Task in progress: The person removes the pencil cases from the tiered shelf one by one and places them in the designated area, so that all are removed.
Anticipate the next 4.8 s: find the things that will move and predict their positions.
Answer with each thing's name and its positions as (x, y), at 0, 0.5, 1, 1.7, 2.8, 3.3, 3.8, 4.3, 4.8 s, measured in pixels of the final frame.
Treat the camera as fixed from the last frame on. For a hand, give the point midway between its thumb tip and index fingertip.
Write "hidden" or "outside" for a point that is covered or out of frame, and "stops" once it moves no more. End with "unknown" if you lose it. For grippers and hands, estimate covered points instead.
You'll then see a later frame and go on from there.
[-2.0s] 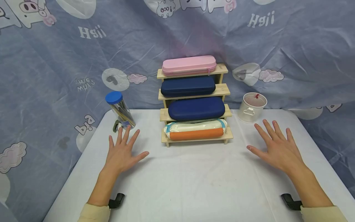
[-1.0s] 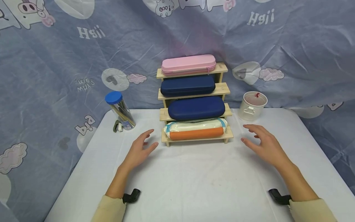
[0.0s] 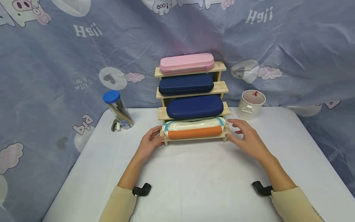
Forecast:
orange and cream pencil pouch with teal trim: (194, 129) (194, 129) (194, 129) (196, 129) (217, 131) (232, 132) (244, 132) (256, 133) (266, 133)
right hand: (232, 128) (223, 127) (221, 130) (223, 133) (247, 135) (262, 136) (275, 139) (289, 141) (299, 141)

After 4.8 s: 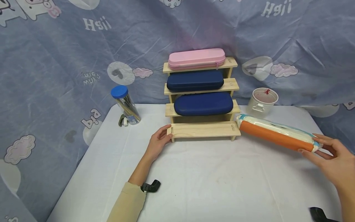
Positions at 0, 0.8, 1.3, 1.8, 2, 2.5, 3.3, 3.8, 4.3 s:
right hand: (313, 143) (310, 146) (306, 146) (307, 146) (305, 143) (292, 134) (272, 128) (263, 124) (252, 121)

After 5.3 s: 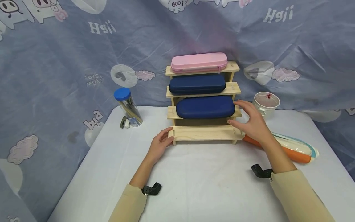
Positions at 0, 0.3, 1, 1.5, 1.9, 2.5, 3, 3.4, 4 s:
wide oval navy pencil case: (205, 107) (205, 107) (205, 107) (205, 107) (206, 109) (209, 114) (214, 119) (219, 126) (227, 134)
right hand: (236, 112) (233, 110) (230, 111) (227, 112) (227, 114) (232, 120) (238, 127) (244, 134) (253, 141)

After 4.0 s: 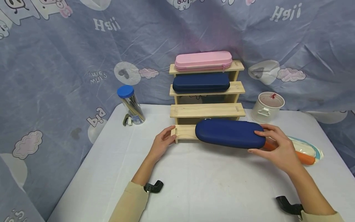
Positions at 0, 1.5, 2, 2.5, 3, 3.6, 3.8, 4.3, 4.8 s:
wide oval navy pencil case: (230, 134) (259, 150) (273, 154) (284, 159) (285, 165) (279, 167) stops
right hand: (257, 142) (289, 158) (307, 162) (319, 169) (319, 173) (309, 177) (309, 174) (312, 158) (294, 149)

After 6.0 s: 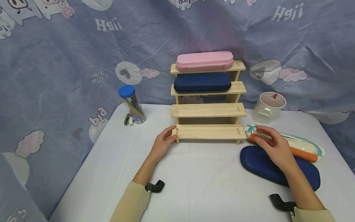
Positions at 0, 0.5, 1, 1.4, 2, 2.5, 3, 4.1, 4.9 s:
left hand: (180, 131) (180, 131) (180, 131) (180, 131) (180, 131) (180, 131) (181, 131) (175, 113) (177, 89)
right hand: (261, 133) (254, 123) (250, 113) (245, 109) stops

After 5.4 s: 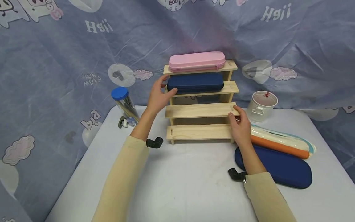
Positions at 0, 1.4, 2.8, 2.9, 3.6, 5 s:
slim rectangular navy pencil case: (195, 83) (192, 88) (174, 102) (173, 104) (164, 113) (137, 129)
left hand: (177, 81) (178, 92) (157, 108) (156, 109) (148, 120) (123, 138)

